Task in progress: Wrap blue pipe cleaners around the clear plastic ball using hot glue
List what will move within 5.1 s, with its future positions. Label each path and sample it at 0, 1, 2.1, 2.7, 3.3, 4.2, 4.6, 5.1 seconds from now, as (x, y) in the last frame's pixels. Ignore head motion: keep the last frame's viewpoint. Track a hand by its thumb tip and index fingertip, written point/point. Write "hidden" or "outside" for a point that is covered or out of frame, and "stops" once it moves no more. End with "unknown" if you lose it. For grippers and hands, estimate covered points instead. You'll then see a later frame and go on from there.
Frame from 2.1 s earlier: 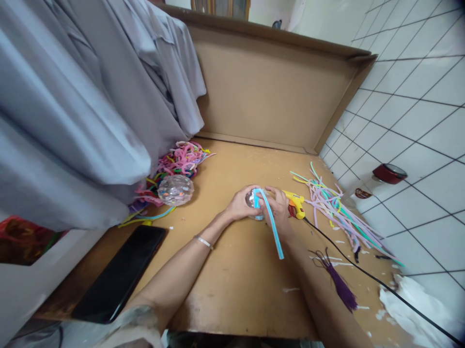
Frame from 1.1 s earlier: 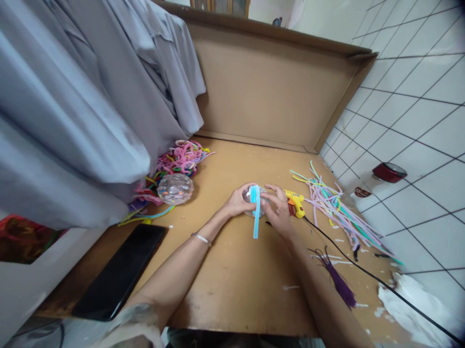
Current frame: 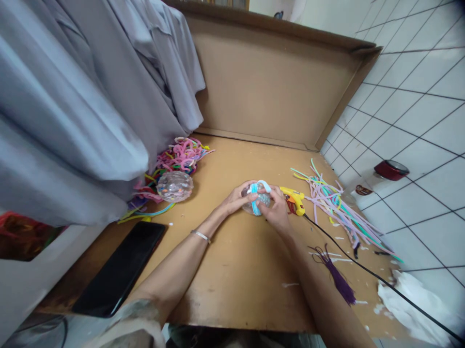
blue pipe cleaner: (262, 185) (262, 193) (262, 184) (260, 185) (270, 192) (270, 193) (262, 189) (255, 188)
left hand: (258, 197)/(258, 184) (260, 211)/(258, 184) (260, 209)/(260, 188) (259, 209)/(260, 187) (260, 216)/(265, 191) (260, 214)/(266, 191) (259, 212)/(262, 189) (259, 212)/(262, 190)

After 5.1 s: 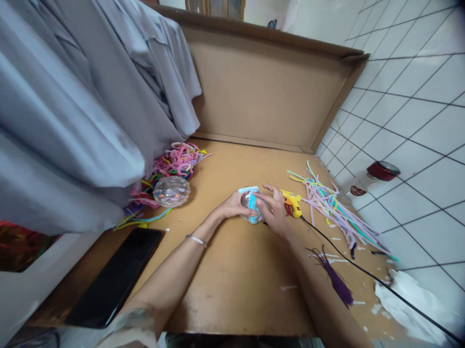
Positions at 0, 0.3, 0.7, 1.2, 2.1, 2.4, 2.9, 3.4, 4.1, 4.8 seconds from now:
yellow hot glue gun: (292, 201) (292, 201) (289, 197) (290, 197) (285, 186) (285, 186) (283, 184) (282, 177) (283, 182) (281, 179)
right hand: (257, 201)/(252, 196) (253, 203)/(248, 197) (285, 190)/(292, 193) (287, 200)/(296, 202) (284, 193)/(291, 190) (283, 193)/(290, 190) (283, 191)/(288, 189) (283, 184)/(288, 181) stops

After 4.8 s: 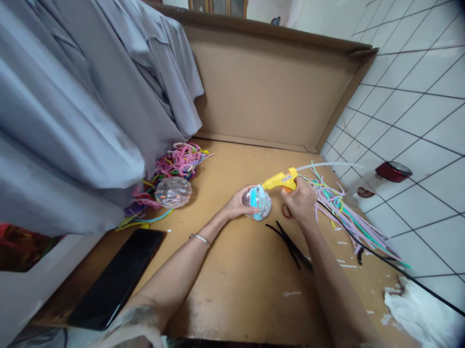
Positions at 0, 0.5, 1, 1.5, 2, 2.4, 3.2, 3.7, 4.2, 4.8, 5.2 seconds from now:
blue pipe cleaner: (257, 194) (243, 194) (251, 195) (258, 195) (252, 194) (250, 194) (250, 195) (254, 195) stops
yellow hot glue gun: (283, 180) (283, 180) (284, 180) (284, 180) (284, 181) (284, 180) (284, 181) (285, 181) (293, 184) (290, 192) (287, 196)
right hand: (285, 188)/(289, 185) (285, 188)/(289, 186) (287, 188)/(290, 185) (288, 188)/(291, 187) (289, 188)/(290, 188) (289, 188)/(290, 187) (290, 188)/(291, 189) (290, 188)/(291, 188) (290, 190)/(296, 190) (290, 195)/(296, 196) (290, 198)/(297, 199)

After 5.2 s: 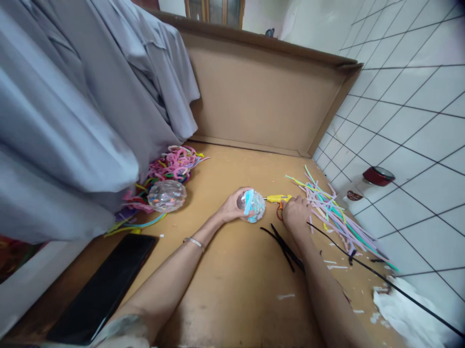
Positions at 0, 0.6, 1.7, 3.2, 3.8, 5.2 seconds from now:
blue pipe cleaner: (248, 201) (283, 210) (284, 221) (280, 224) (279, 224) (277, 226)
yellow hot glue gun: (281, 199) (288, 208) stops
right hand: (284, 201)/(291, 202) (265, 199)/(257, 199) (262, 205)/(258, 204) (259, 206)/(255, 207) stops

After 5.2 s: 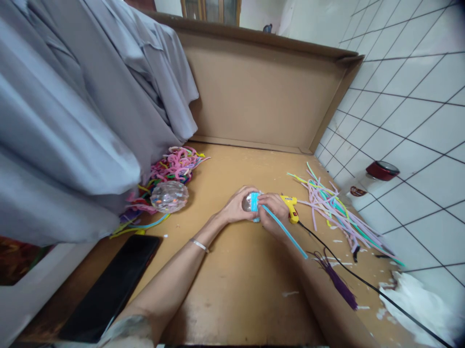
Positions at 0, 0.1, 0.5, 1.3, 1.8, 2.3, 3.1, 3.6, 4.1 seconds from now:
blue pipe cleaner: (280, 224) (280, 224) (278, 225) (275, 223) (276, 224) (276, 226) (257, 235) stops
left hand: (257, 215)/(258, 193) (257, 215)/(259, 194) (256, 215)/(258, 192) (253, 213)/(254, 190) (253, 213)/(257, 188) (253, 213)/(258, 191) (251, 214)/(258, 192) (254, 208)/(258, 191) (253, 201)/(258, 191)

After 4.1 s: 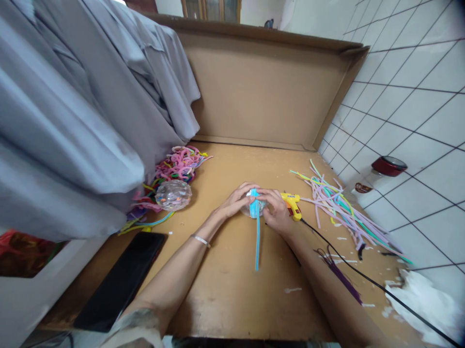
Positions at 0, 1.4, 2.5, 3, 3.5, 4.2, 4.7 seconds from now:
left hand: (255, 199)/(260, 189) (255, 208)/(261, 190) (257, 210)/(262, 191) (257, 210)/(263, 192) (256, 211)/(263, 192) (258, 209)/(259, 189) (258, 207)/(261, 191)

